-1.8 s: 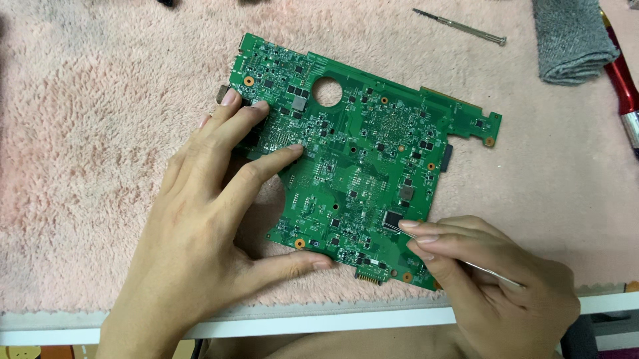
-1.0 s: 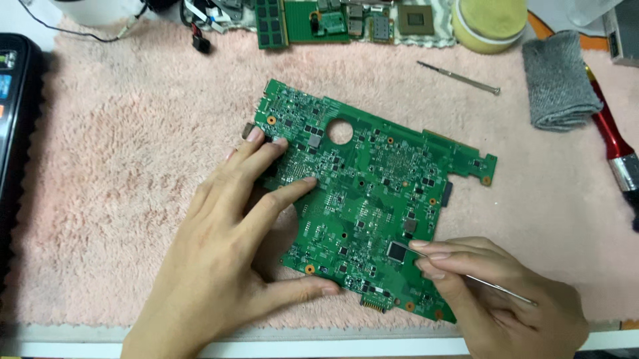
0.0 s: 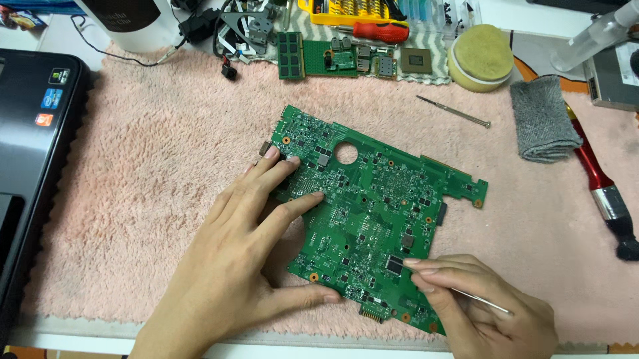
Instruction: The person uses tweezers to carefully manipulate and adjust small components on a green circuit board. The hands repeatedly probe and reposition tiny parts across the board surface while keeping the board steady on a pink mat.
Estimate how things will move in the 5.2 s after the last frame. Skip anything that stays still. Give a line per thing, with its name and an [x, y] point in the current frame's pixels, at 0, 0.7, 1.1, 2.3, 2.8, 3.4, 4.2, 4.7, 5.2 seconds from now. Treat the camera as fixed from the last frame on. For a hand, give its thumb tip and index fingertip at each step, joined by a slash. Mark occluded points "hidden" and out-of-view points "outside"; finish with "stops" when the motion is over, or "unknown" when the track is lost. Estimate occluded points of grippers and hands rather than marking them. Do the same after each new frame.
metal tweezers: [455, 289] [452, 285] [454, 285] [478, 303] [472, 320] [461, 342] [442, 342] [444, 340] [442, 336]
right hand: [419, 271]/[415, 274] [420, 266]/[415, 271] [419, 268]/[416, 269] [438, 305]/[445, 287] [434, 313]/[444, 308] [412, 324]/[430, 322] [413, 320]/[417, 323] [416, 324]/[422, 326] [406, 325]/[418, 324]

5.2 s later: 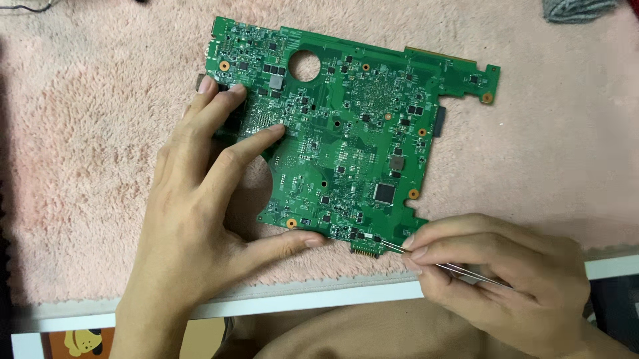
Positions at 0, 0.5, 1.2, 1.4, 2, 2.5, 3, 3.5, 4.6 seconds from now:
right hand: [405, 259]/[417, 257] [411, 254]/[422, 256] [410, 251]/[419, 255] [410, 254]/[418, 256] [408, 260]/[417, 259] [407, 255]/[407, 257] [404, 254]/[413, 253] [400, 257]/[409, 251] [412, 248]/[420, 249]

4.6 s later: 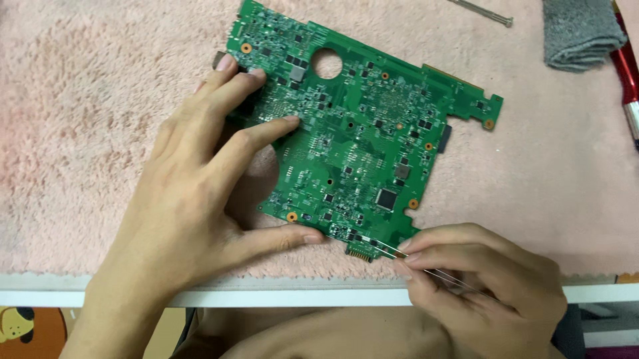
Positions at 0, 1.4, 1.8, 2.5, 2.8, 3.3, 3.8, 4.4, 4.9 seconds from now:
right hand: [406, 256]/[416, 257] [391, 259]/[414, 260] [395, 259]/[414, 260] [397, 262]/[408, 260] [386, 260]/[409, 259] [400, 254]/[422, 255] [389, 250]/[401, 253] stops

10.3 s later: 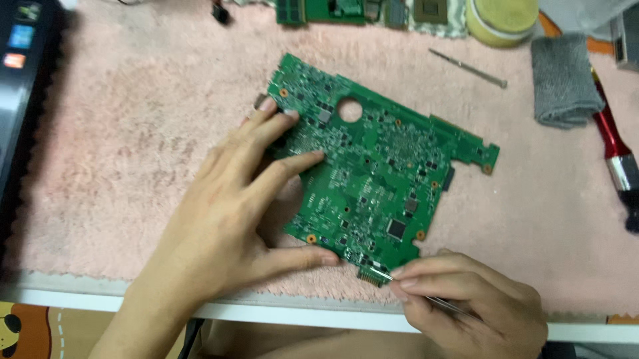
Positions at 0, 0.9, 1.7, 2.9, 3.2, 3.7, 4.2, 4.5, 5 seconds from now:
metal tweezers: [426, 296] [444, 200] [408, 206] [402, 221] [399, 234] [398, 238] [397, 239] [400, 239] [403, 237]
right hand: [399, 290]/[403, 283] [392, 225]/[401, 222] [384, 247]/[379, 237] [380, 255]/[381, 256] [381, 257]/[374, 263] [379, 254]/[377, 268] [381, 256]/[379, 270] [383, 251]/[379, 269] [385, 253]/[382, 269]

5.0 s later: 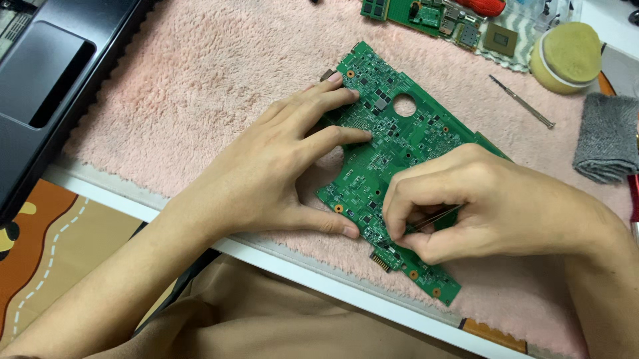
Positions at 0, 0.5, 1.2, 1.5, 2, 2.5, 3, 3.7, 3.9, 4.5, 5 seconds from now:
metal tweezers: [431, 219] [433, 216] [428, 213] [427, 213] [434, 208] [432, 209] [457, 228] [423, 270] [424, 269] [429, 266] [430, 268]
left hand: [355, 239]/[369, 140] [356, 241]/[368, 141] [356, 241]/[368, 141] [357, 239]/[368, 140] [356, 241]/[368, 141] [356, 241]/[368, 141] [355, 240]/[368, 135] [350, 225]/[365, 131] stops
right hand: [409, 232]/[405, 243] [412, 228]/[411, 238] [409, 229]/[413, 238] [410, 229]/[410, 237] [411, 226]/[420, 234] [407, 228]/[419, 234] [409, 232]/[420, 232] [399, 250]/[400, 265] [400, 245]/[403, 262] [406, 246]/[411, 258] [404, 245]/[408, 260]

